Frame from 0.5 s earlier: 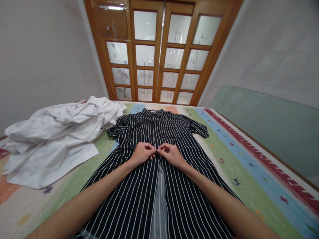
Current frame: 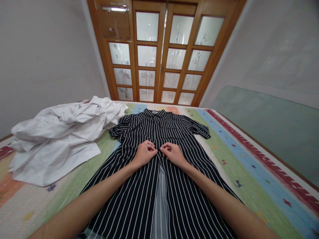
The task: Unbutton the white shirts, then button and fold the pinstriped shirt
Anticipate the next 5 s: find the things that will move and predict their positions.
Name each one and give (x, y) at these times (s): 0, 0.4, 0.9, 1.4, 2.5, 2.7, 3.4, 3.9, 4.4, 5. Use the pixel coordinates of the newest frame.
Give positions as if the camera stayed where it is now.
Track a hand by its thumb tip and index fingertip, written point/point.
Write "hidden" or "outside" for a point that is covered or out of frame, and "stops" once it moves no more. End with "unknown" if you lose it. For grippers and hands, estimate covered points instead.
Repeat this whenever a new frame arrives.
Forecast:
left hand: (157, 151)/(156, 154) (155, 151)/(159, 151) (154, 164)/(156, 166) (156, 169)/(156, 171) (160, 170)/(157, 170) (159, 168)/(157, 170) (159, 170)/(158, 174) (160, 171)/(158, 174) (159, 170)/(158, 174) (153, 192)/(154, 190)
right hand: (161, 149)/(161, 151) (164, 148)/(163, 148) (163, 167)/(166, 169) (166, 165)/(166, 169) (161, 170)/(160, 170) (160, 172)/(160, 170) (159, 173)/(162, 172) (161, 169)/(162, 172) (162, 170)/(162, 172) (160, 191)/(168, 194)

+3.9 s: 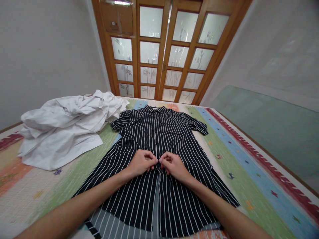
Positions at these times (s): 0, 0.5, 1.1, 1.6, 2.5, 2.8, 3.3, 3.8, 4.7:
left hand: (159, 161)/(156, 164) (157, 160)/(156, 164) (151, 179)/(153, 178) (153, 179)/(155, 182) (160, 174)/(156, 176) (159, 173)/(155, 172) (159, 173)/(156, 176) (158, 174)/(155, 177) (157, 174)/(154, 178)
right hand: (160, 160)/(161, 162) (160, 160)/(161, 162) (157, 178)/(165, 181) (163, 174)/(166, 179) (161, 172)/(160, 175) (158, 175)/(159, 175) stops

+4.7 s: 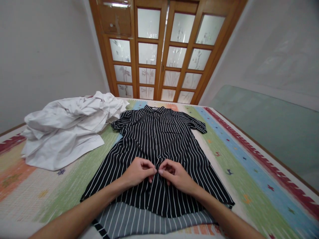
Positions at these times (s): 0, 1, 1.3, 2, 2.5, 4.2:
left hand: (158, 172)/(156, 175) (155, 174)/(153, 175) (155, 174)/(153, 176) (156, 171)/(154, 174) (157, 172)/(155, 175) (92, 203)/(92, 206)
right hand: (159, 171)/(160, 173) (158, 177)/(160, 174) (158, 177)/(160, 175) (158, 177)/(160, 176) (158, 175)/(160, 176) (232, 206)/(229, 207)

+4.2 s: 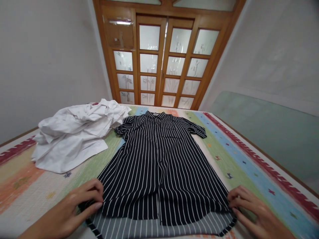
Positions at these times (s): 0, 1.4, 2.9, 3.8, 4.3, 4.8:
left hand: (97, 203)/(97, 206) (152, 229)/(154, 229) (139, 136)/(134, 131) (141, 129)/(135, 126) (141, 130)/(135, 125) (144, 129)/(138, 125)
right hand: (232, 209)/(230, 210) (173, 216)/(171, 220) (164, 221)/(159, 180) (158, 125)/(156, 123) (159, 124)/(157, 122) (159, 126)/(160, 122)

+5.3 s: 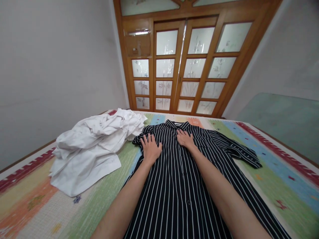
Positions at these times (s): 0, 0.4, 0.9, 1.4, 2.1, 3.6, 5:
left hand: (159, 143)/(152, 135) (149, 136)/(145, 130) (135, 136)/(135, 136) (134, 123)/(131, 122) (129, 121)/(129, 122) (155, 145)/(164, 130) (141, 142)/(146, 136)
right hand: (178, 134)/(177, 131) (176, 134)/(178, 130) (175, 134)/(177, 130) (175, 134)/(177, 130) (175, 134)/(177, 130) (180, 132)/(177, 131) (172, 143)/(174, 143)

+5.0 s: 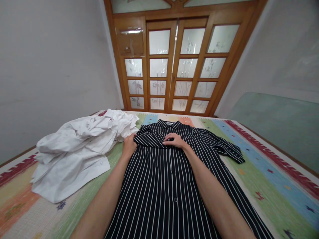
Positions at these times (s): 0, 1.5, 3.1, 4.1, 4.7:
left hand: (132, 143)/(137, 137) (134, 134)/(138, 139) unknown
right hand: (163, 142)/(165, 142) (171, 134)/(173, 129) (168, 135)/(168, 131) (171, 135)/(170, 131) (172, 135)/(171, 133)

